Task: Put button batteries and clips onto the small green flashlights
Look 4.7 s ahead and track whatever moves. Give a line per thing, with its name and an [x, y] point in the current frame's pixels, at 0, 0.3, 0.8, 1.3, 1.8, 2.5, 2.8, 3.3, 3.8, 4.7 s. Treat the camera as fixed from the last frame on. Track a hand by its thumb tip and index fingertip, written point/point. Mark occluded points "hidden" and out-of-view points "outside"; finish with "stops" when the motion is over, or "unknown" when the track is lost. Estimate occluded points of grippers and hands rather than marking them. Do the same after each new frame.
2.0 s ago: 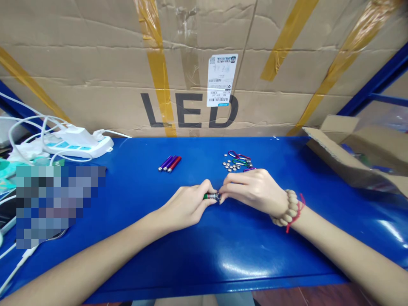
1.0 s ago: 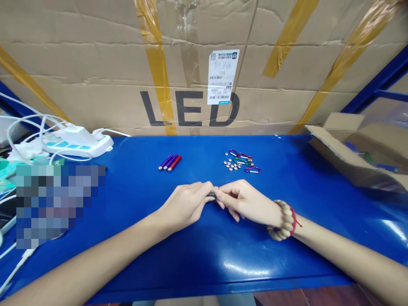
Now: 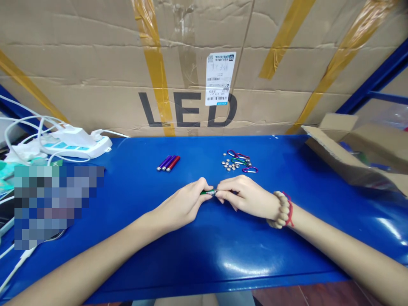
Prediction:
small green flashlight: [207, 193] [211, 198] [211, 188] [205, 181] [208, 195] [209, 192] [208, 188] [211, 192] stops
small flashlight end cap: [215, 192] [215, 190] [214, 186] [214, 181] [218, 194] [216, 191] [217, 188] [217, 192] hidden hidden
left hand: [209, 192]/[209, 196] [208, 196]/[207, 204] [210, 191]/[219, 187] [208, 183]/[214, 181] [210, 194]/[212, 199] [209, 192]/[211, 194] [210, 190]/[216, 188] [211, 194]/[218, 197] [210, 197]/[217, 193] [208, 195]/[225, 180]
right hand: [215, 190]/[223, 204] [212, 199]/[222, 211] [213, 185]/[228, 198] [219, 184]/[217, 183] [215, 195]/[220, 197] [212, 194]/[220, 197] [214, 192]/[217, 193] [216, 192]/[219, 192] [215, 194]/[221, 203] [211, 194]/[219, 207]

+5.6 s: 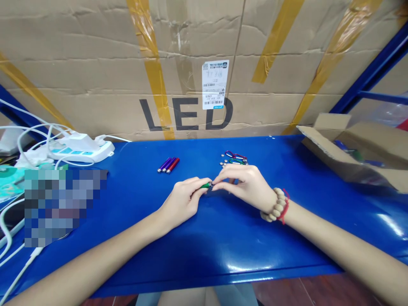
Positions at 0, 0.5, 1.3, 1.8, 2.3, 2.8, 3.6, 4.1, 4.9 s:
small green flashlight: [205, 185] [206, 195] [205, 192] [205, 190] [206, 194] [207, 195] [207, 189] stops
small flashlight end cap: [212, 184] [215, 194] [214, 190] [214, 188] [214, 193] [215, 194] hidden hidden [211, 187]
left hand: [207, 187]/[215, 187] [208, 197]/[211, 199] [209, 194]/[217, 191] [209, 192]/[216, 187] [208, 196]/[217, 189] [210, 197]/[219, 190] [207, 190]/[217, 188] [205, 189]/[213, 183] [206, 190]/[213, 185]
right hand: [213, 188]/[214, 185] [211, 193]/[217, 195] [210, 193]/[223, 198] [211, 189]/[223, 196] [209, 196]/[217, 199] [210, 197]/[216, 205] [209, 189]/[218, 196] [212, 186]/[215, 184] [213, 191]/[214, 185]

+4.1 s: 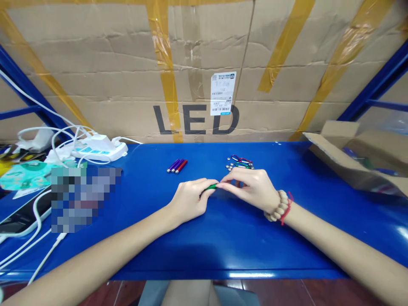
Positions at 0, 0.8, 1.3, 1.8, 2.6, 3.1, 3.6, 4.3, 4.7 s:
small green flashlight: [210, 187] [212, 188] [211, 188] [213, 190] [215, 197] stops
small flashlight end cap: hidden [218, 187] [218, 187] [220, 189] [222, 196] [223, 196] [223, 197] [221, 195] [221, 193]
left hand: [212, 189]/[220, 184] [213, 190]/[220, 186] [214, 191]/[220, 189] [215, 193]/[219, 193] [216, 200]/[219, 200] [217, 200]/[221, 200] [218, 200]/[219, 200] [217, 198]/[215, 200] [216, 198]/[215, 202]
right hand: [219, 186]/[222, 185] [221, 191]/[221, 186] [222, 188]/[219, 187] [221, 189]/[223, 189] [219, 198]/[224, 199] [221, 198]/[227, 200] [223, 198]/[225, 203] [225, 191]/[222, 197] [217, 196]/[224, 208]

